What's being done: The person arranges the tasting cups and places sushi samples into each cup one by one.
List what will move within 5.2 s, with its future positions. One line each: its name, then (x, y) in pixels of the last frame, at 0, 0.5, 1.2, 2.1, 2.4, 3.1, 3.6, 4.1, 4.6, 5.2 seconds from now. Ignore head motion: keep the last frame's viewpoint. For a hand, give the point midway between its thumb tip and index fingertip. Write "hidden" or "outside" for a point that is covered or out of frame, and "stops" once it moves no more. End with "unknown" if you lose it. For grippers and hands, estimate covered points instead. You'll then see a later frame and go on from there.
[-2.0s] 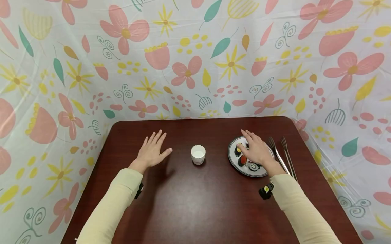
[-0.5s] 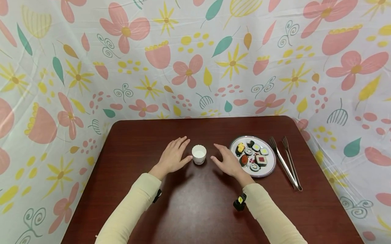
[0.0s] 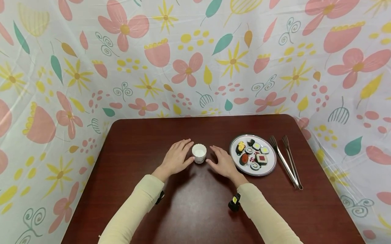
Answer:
stack of white paper cups: (199, 153) (199, 153) (200, 153) (203, 156) (205, 159) (208, 165) stops
white paper cup: hidden hidden hidden hidden hidden hidden (208, 162) (206, 158) (193, 146) (171, 141)
left hand: (200, 150) (203, 153) (205, 156) (205, 162) (207, 165) (211, 170) (210, 169) (209, 165) (196, 152) (176, 147)
right hand: (215, 153) (210, 156) (207, 156) (209, 159) (211, 162) (214, 167) stops

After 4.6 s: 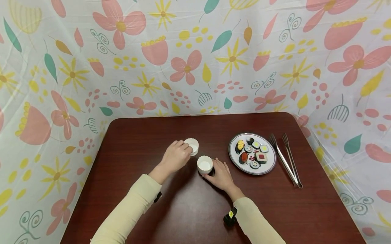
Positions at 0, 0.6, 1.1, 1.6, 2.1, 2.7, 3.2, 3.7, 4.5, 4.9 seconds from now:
white paper cup: (192, 146) (169, 141) (157, 142) (146, 144) stops
left hand: (195, 151) (174, 146) (163, 146) (153, 147) (155, 148) (159, 143) (176, 143) (198, 155) (211, 169) (208, 170)

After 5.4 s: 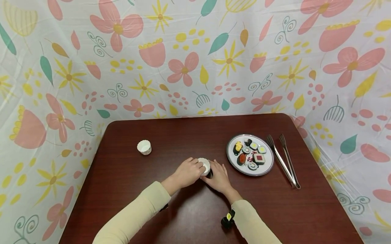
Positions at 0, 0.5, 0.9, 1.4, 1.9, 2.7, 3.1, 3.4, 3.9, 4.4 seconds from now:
white paper cup: (204, 165) (204, 162) (199, 155) (190, 145) (179, 141) (168, 143) stops
left hand: (208, 172) (207, 169) (203, 161) (195, 150) (184, 145) (175, 147) (174, 148) (174, 148) (177, 146) (188, 146)

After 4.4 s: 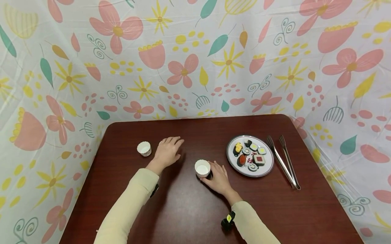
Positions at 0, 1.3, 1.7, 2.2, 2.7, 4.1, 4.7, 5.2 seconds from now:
white paper cup: hidden hidden hidden (204, 166) (204, 164) (194, 143) (190, 144) (188, 145)
left hand: (188, 148) (206, 170) (207, 174) (207, 173) (207, 170) (199, 148) (196, 148) (194, 149)

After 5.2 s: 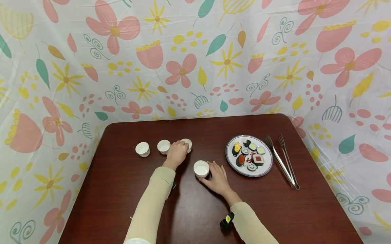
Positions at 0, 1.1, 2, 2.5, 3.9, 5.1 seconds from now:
white paper cup: hidden hidden hidden hidden (205, 166) (203, 148)
left hand: (193, 150) (197, 145) (210, 164) (209, 174) (208, 172) (209, 152)

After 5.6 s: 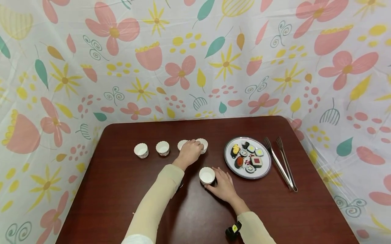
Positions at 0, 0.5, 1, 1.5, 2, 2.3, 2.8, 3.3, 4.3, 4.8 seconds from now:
left hand: (208, 150) (210, 149) (211, 149) (213, 149) (213, 151) (211, 153) (210, 158) (214, 172) (212, 180) (213, 179)

